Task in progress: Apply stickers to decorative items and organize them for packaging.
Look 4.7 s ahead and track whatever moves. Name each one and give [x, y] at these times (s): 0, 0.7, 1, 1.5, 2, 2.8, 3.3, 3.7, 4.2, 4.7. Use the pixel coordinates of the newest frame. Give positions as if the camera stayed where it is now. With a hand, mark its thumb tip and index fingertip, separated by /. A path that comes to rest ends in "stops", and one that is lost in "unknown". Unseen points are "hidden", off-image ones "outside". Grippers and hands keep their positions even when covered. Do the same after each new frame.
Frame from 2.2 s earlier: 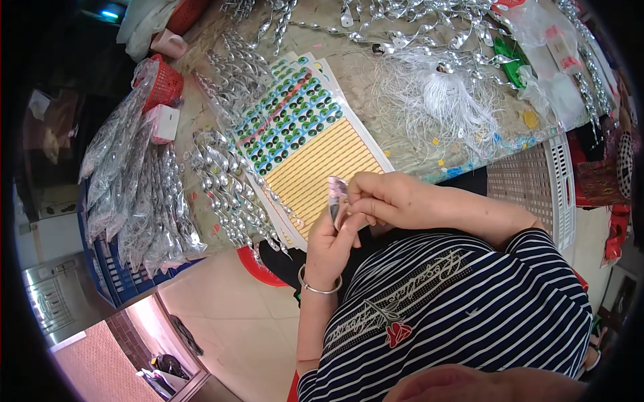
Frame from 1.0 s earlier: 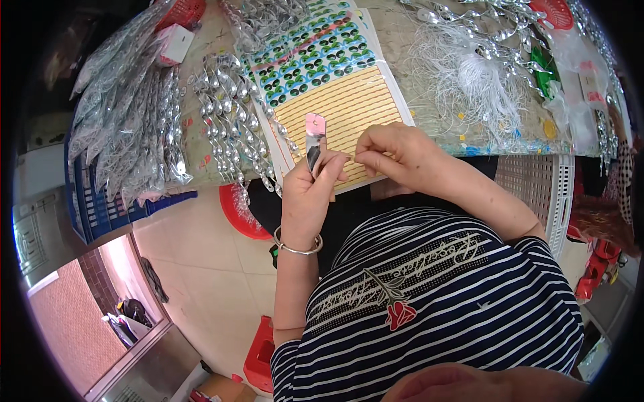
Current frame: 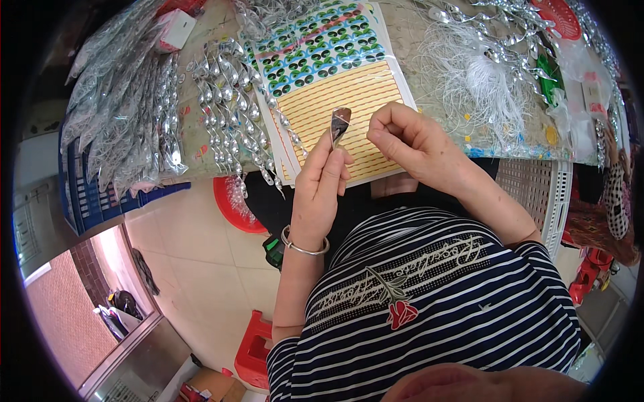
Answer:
silver twisted spiral ornament: [338, 129] [332, 130] [332, 131] [348, 136] [358, 147] hidden hidden [319, 196] hidden hidden
thin white string: [354, 125] [352, 124] [352, 125] [360, 127] [365, 130] [366, 145] [366, 154] [381, 140] [364, 146] [371, 134]
left hand: [338, 153]/[337, 126] [332, 155]/[328, 126] [333, 156]/[327, 127] [342, 159]/[339, 132] [356, 170]/[355, 133] [366, 166]/[370, 154] [333, 165]/[338, 158] [319, 171]/[326, 165] [355, 158]/[363, 151] [355, 160]/[363, 152]
right hand: [374, 137]/[375, 140] [375, 140]/[376, 140] [373, 140]/[374, 141] [369, 135]/[370, 136] [372, 137]/[373, 132] [367, 150]/[364, 153] [400, 150]/[395, 144] [443, 115]/[439, 114] [378, 143]/[374, 138] [386, 122]/[382, 121]

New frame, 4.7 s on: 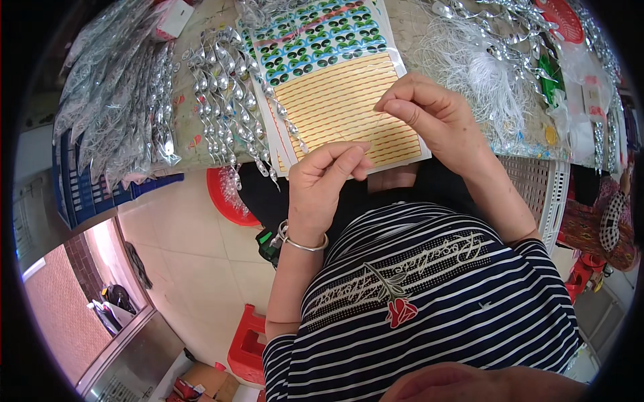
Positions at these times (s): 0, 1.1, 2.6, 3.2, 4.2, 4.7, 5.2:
thin white string: [371, 126] [372, 149] [379, 152] [380, 150] [378, 150] [379, 150] [382, 146]
left hand: [355, 152]/[363, 144] [370, 161]/[378, 157] [368, 157]/[373, 157] [370, 155]/[374, 155] [367, 155]/[375, 157] [373, 159]/[378, 159] [373, 161]/[376, 156]
right hand: [388, 113]/[384, 112] [375, 139]/[371, 137] [391, 141]/[386, 146] [391, 145]/[384, 146] [389, 150]/[385, 147] [390, 145]/[385, 144] [392, 141]/[386, 142]

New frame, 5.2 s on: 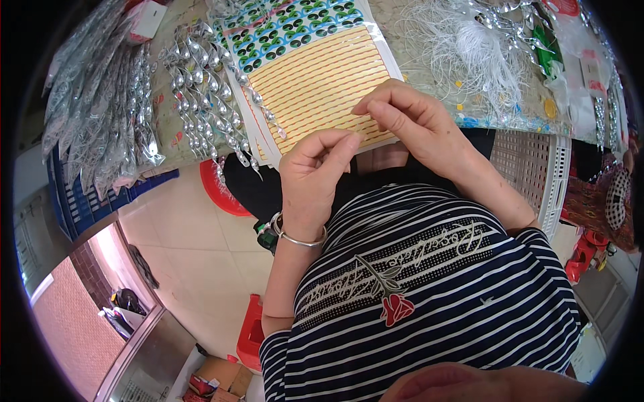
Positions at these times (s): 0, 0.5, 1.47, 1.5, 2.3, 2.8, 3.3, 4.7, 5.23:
silver twisted spiral ornament: hidden hidden hidden hidden hidden hidden [324, 160] [283, 207] [276, 216]
thin white string: [362, 125] [362, 132] [364, 139] [364, 139] [372, 125] [346, 128] [357, 131] [352, 133] [352, 134]
right hand: [373, 118]/[367, 120] [370, 126]/[369, 126] [374, 135]/[369, 129] [374, 134]/[372, 129] [392, 119]/[391, 131] [364, 156]/[358, 145] [365, 125]/[365, 124] [364, 137]/[365, 130] [363, 135]/[363, 130]

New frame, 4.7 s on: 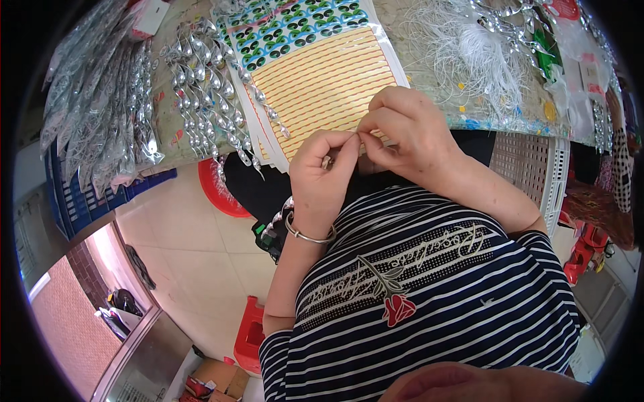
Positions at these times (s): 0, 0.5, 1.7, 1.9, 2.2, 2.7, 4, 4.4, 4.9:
silver twisted spiral ornament: [287, 206] [280, 215] [305, 203] [331, 173] [332, 152] [232, 86] hidden hidden hidden
thin white string: [357, 133] [357, 133] [367, 125] [380, 89] [388, 30] hidden hidden hidden hidden
silver twisted spiral ornament: hidden hidden hidden hidden hidden hidden outside outside [421, 79]
left hand: [353, 144]/[353, 138] [356, 141]/[357, 134] [349, 188]/[349, 164] [330, 197]/[330, 181] [325, 195]/[327, 180] [249, 97]/[242, 92] [296, 157]/[301, 145] [305, 150]/[309, 138] [284, 83]/[291, 51]
right hand: [370, 137]/[371, 129] [368, 135]/[368, 129] [403, 34]/[402, 42] [417, 6]/[412, 13] outside [382, 57]/[368, 48] outside unknown

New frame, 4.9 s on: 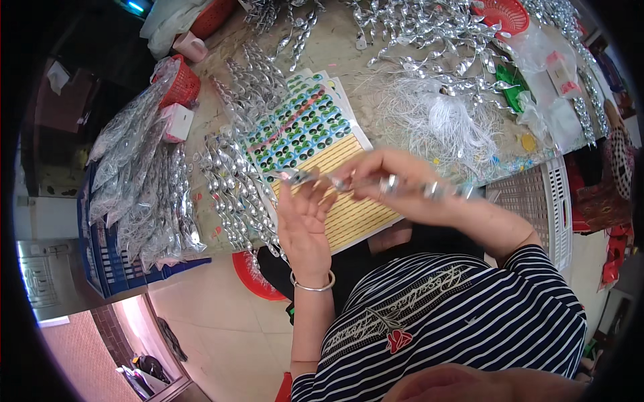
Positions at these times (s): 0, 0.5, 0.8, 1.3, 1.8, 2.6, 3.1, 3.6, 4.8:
silver twisted spiral ornament: [377, 185] [277, 231] [298, 212] [315, 217] [302, 216] [302, 217] [315, 199] [327, 202] [329, 203]
thin white string: hidden hidden [352, 100] [357, 158] [345, 205] [338, 208] [344, 201] [339, 195] [335, 195]
left hand: [290, 202]/[292, 173] [252, 205]/[256, 190] [307, 223]/[312, 211] [333, 221]/[326, 203] [335, 211]/[336, 201] [327, 214]/[330, 212] [311, 220]/[326, 203] [335, 225]/[330, 203] [339, 227]/[330, 208]
right hand: [361, 190]/[356, 181] [358, 98]/[352, 87] [355, 97]/[355, 93] [363, 152]/[362, 154] [355, 203]/[357, 203] [355, 217]/[342, 192] [356, 197]/[354, 200] stops

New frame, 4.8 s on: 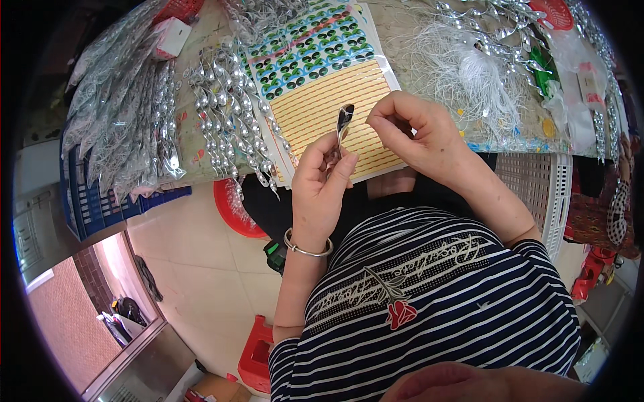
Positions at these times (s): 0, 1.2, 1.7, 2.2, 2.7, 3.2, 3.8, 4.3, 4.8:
silver twisted spiral ornament: [343, 127] [358, 153] [358, 187] hidden hidden hidden hidden hidden hidden
thin white string: [356, 117] [364, 135] [357, 152] [351, 166] [372, 167] [367, 158] [359, 153] [353, 145] [362, 145]
left hand: [351, 156]/[343, 133] [362, 177]/[361, 137] [363, 197]/[363, 173] [348, 182]/[351, 176] [329, 199]/[333, 191] [345, 178]/[349, 172] [336, 163]/[341, 153] [328, 160]/[330, 147] [349, 165]/[353, 156]
right hand: [376, 123]/[379, 125] [376, 132]/[375, 130] [355, 174]/[355, 176] [363, 175]/[359, 166] [412, 154]/[413, 149] [389, 146]/[392, 141] [377, 152]/[380, 149] [375, 142]/[379, 140] [376, 131]/[376, 128]

